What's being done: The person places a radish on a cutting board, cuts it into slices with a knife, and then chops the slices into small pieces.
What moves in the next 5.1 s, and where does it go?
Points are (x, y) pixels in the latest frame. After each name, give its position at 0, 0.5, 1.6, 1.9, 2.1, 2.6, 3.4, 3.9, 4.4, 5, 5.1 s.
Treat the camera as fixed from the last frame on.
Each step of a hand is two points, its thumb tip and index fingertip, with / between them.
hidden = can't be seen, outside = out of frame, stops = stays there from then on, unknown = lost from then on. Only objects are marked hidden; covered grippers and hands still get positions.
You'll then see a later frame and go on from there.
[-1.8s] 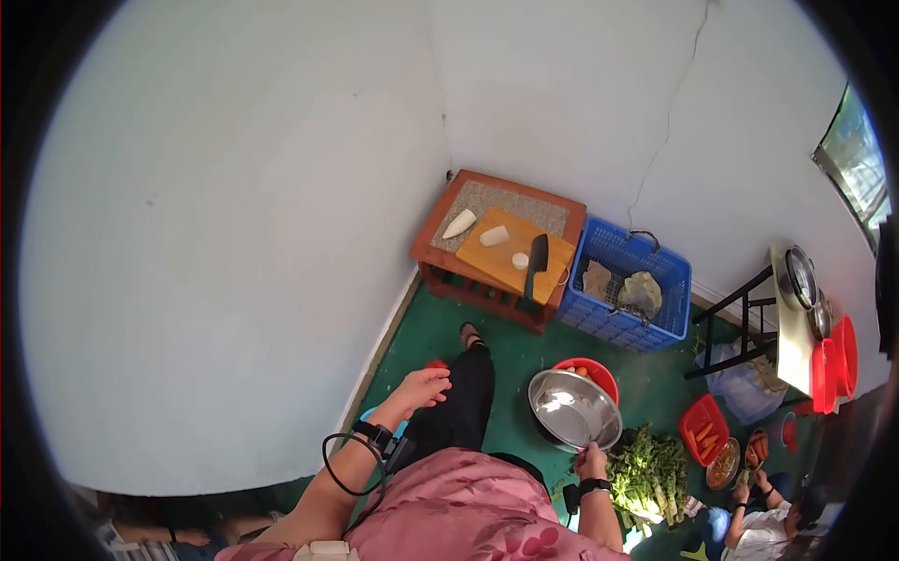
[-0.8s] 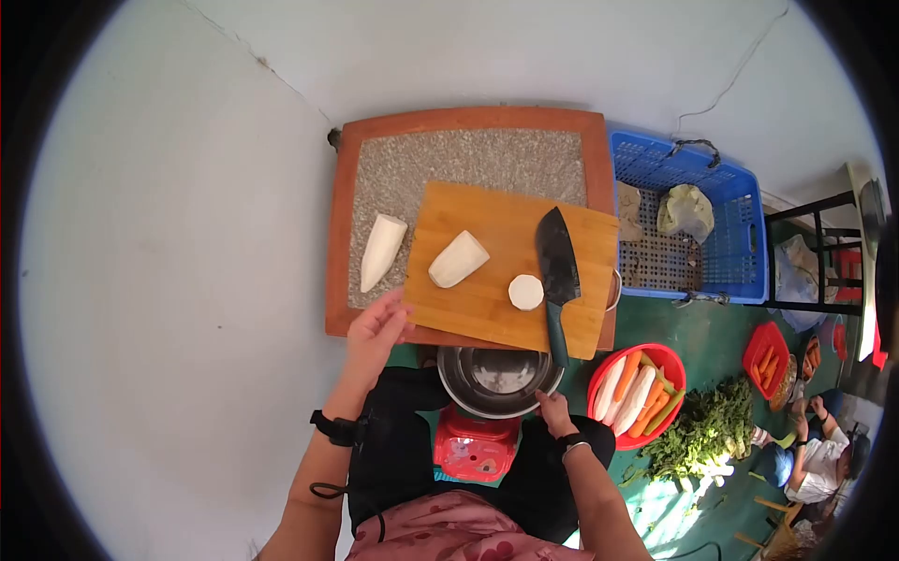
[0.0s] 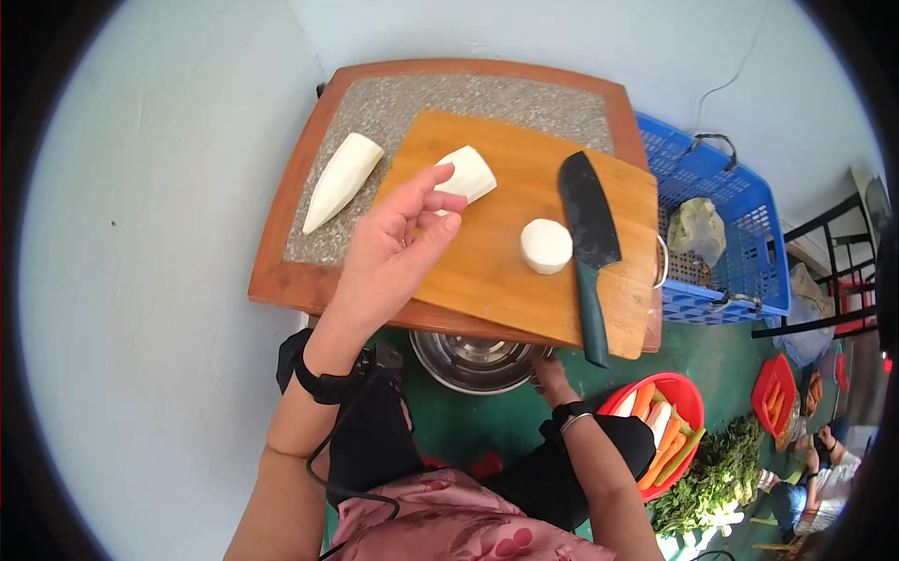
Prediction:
black kitchen knife with teal handle: (590, 245) (590, 245) (590, 245) (590, 245) (590, 245) (590, 245) (590, 245) (589, 240) (583, 235) (576, 225) (577, 225)
left hand: (452, 223)/(449, 173) (510, 297)/(501, 227) (549, 280)/(538, 225) (553, 278)/(540, 225) (552, 280)/(540, 226) (553, 277)/(539, 227) (554, 281)/(541, 227) (560, 279)/(539, 221) (553, 270)/(544, 228) (545, 268)/(537, 219) (546, 269)/(538, 219)
right hand: (527, 352)/(534, 358) (514, 408)/(529, 401) (665, 331)/(685, 276) unknown

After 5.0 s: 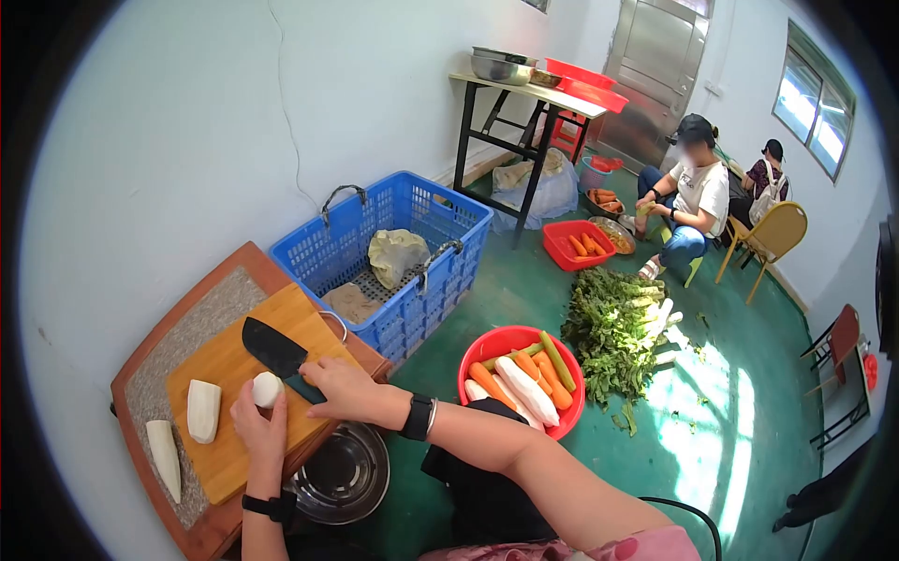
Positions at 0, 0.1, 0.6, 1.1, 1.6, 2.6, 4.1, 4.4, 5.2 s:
black kitchen knife with teal handle: (282, 359) (283, 358) (282, 358) (296, 353) (298, 364) (286, 369) (295, 372) (291, 371) (287, 376)
left hand: (280, 400)/(249, 382) (280, 399)/(249, 381) (278, 398)/(248, 381) (281, 397)/(256, 382) (276, 395)/(256, 386) (279, 401)/(269, 391) (257, 388)/(247, 381) (268, 402)/(259, 396) (279, 406)/(272, 400)
right hand: (314, 414)/(306, 372) (315, 413)/(306, 372) (315, 410)/(305, 375) (314, 390)/(305, 362) (313, 390)/(319, 386) (302, 395)/(304, 386) (306, 392)/(323, 394) (304, 396)/(320, 397) (298, 404)/(312, 402)

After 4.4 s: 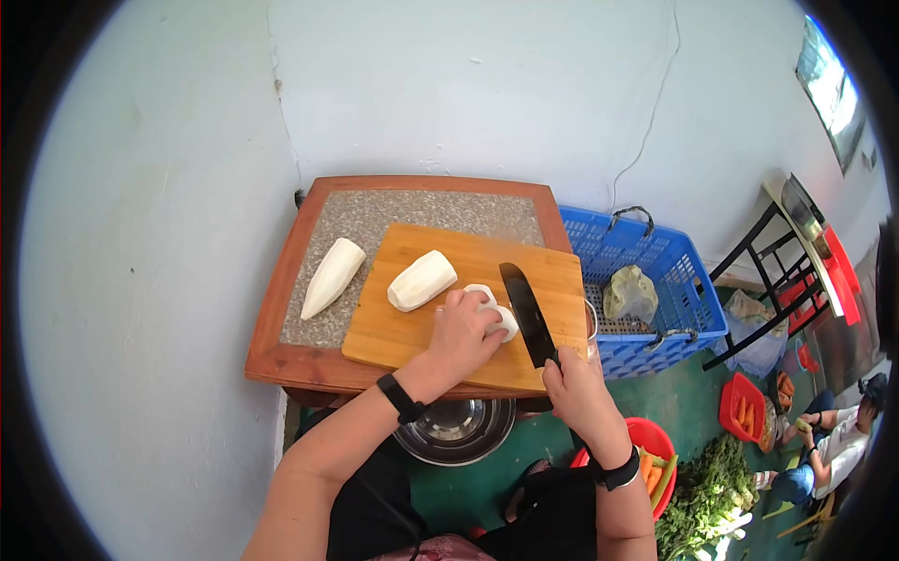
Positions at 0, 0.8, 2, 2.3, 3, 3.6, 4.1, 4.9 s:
left hand: (497, 333)/(494, 321) (500, 343)/(499, 333) (507, 350)/(506, 344) stops
right hand: (549, 363)/(557, 374) (536, 363)/(545, 371) (541, 362)/(552, 371) (533, 353)/(544, 361) (538, 347)/(547, 358) (539, 349)/(548, 358) (538, 352)/(547, 363) (539, 343)/(549, 355)

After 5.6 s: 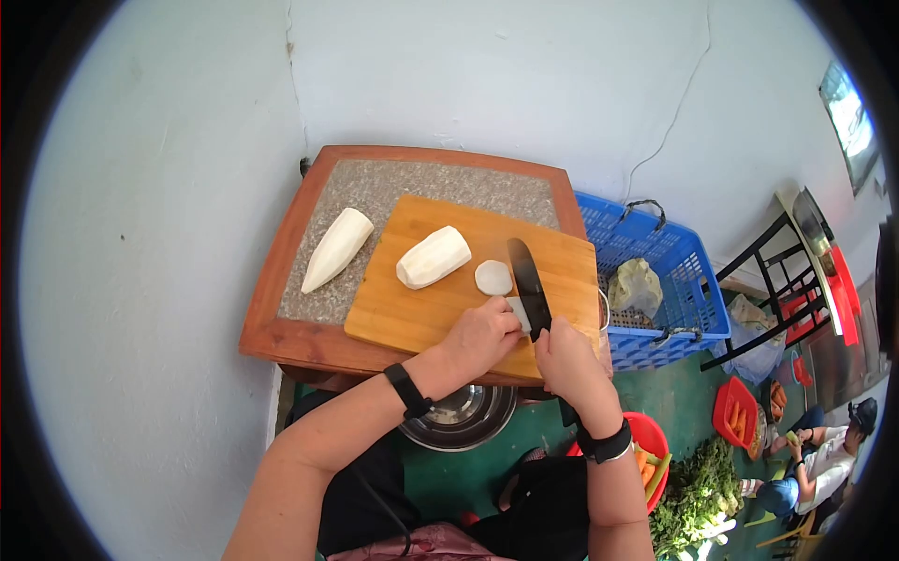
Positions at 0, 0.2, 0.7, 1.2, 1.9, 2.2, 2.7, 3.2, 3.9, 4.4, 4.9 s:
black kitchen knife with teal handle: (532, 299) (532, 283) (550, 292) (539, 295) (533, 299) (533, 292) (541, 293) (538, 297) (541, 293) (539, 295) (532, 301)
right hand: (540, 328)/(551, 339) (538, 316)/(545, 324) (560, 327)/(566, 339) (552, 328)/(560, 339) (541, 332)/(551, 344) (543, 317)/(555, 325) (553, 327)/(561, 345) (551, 328)/(559, 341) (553, 324)/(561, 341) (552, 330)/(559, 347) (543, 332)/(553, 344)

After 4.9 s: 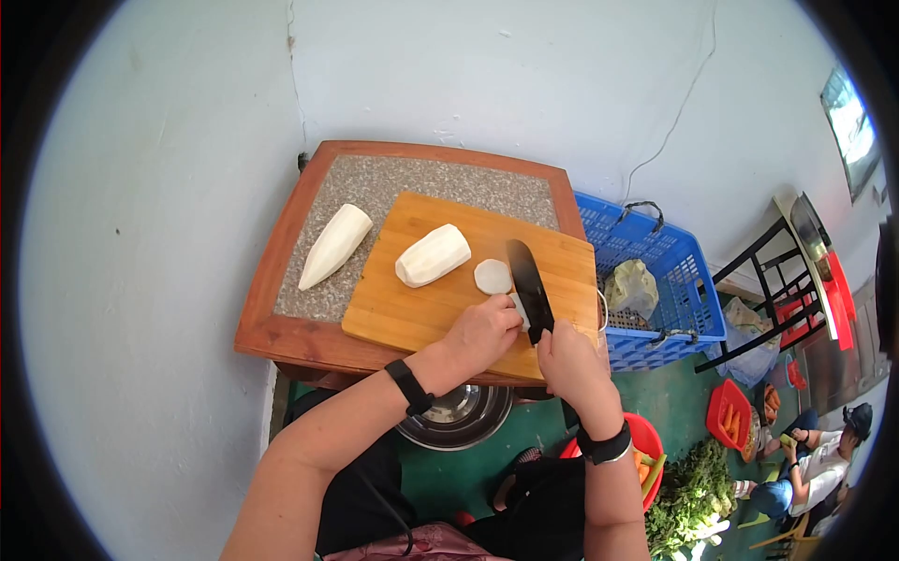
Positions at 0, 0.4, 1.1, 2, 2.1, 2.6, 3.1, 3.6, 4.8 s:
black kitchen knife with teal handle: (532, 302) (541, 290) (538, 303) (535, 294) (537, 292) (534, 287) (534, 274) (544, 281) (540, 302)
right hand: (543, 333)/(553, 345) (551, 318)/(561, 333) (554, 333)/(564, 348) (546, 322)/(557, 333) (549, 322)/(561, 332) (541, 317)/(553, 323) (543, 295)/(552, 304) (554, 307)/(560, 312) (552, 334)/(561, 343)

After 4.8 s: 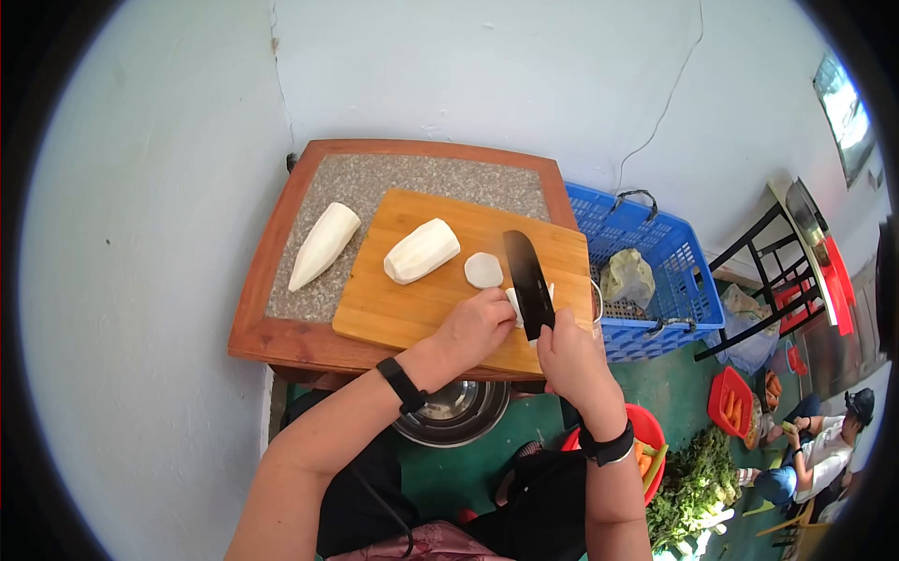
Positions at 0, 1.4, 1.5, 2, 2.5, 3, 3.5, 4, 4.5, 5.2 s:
black kitchen knife with teal handle: (531, 295) (533, 283) (531, 284) (529, 290) (521, 285) (535, 269) (531, 281) (524, 289) (525, 271) (528, 283)
right hand: (545, 326)/(554, 336) (546, 312)/(556, 320) (545, 314)/(556, 322) (541, 323)/(553, 332) (530, 316)/(543, 320) (544, 295)/(550, 306) (547, 310)/(557, 320) (538, 317)/(548, 325) (534, 296)/(542, 305) (544, 312)/(554, 322)

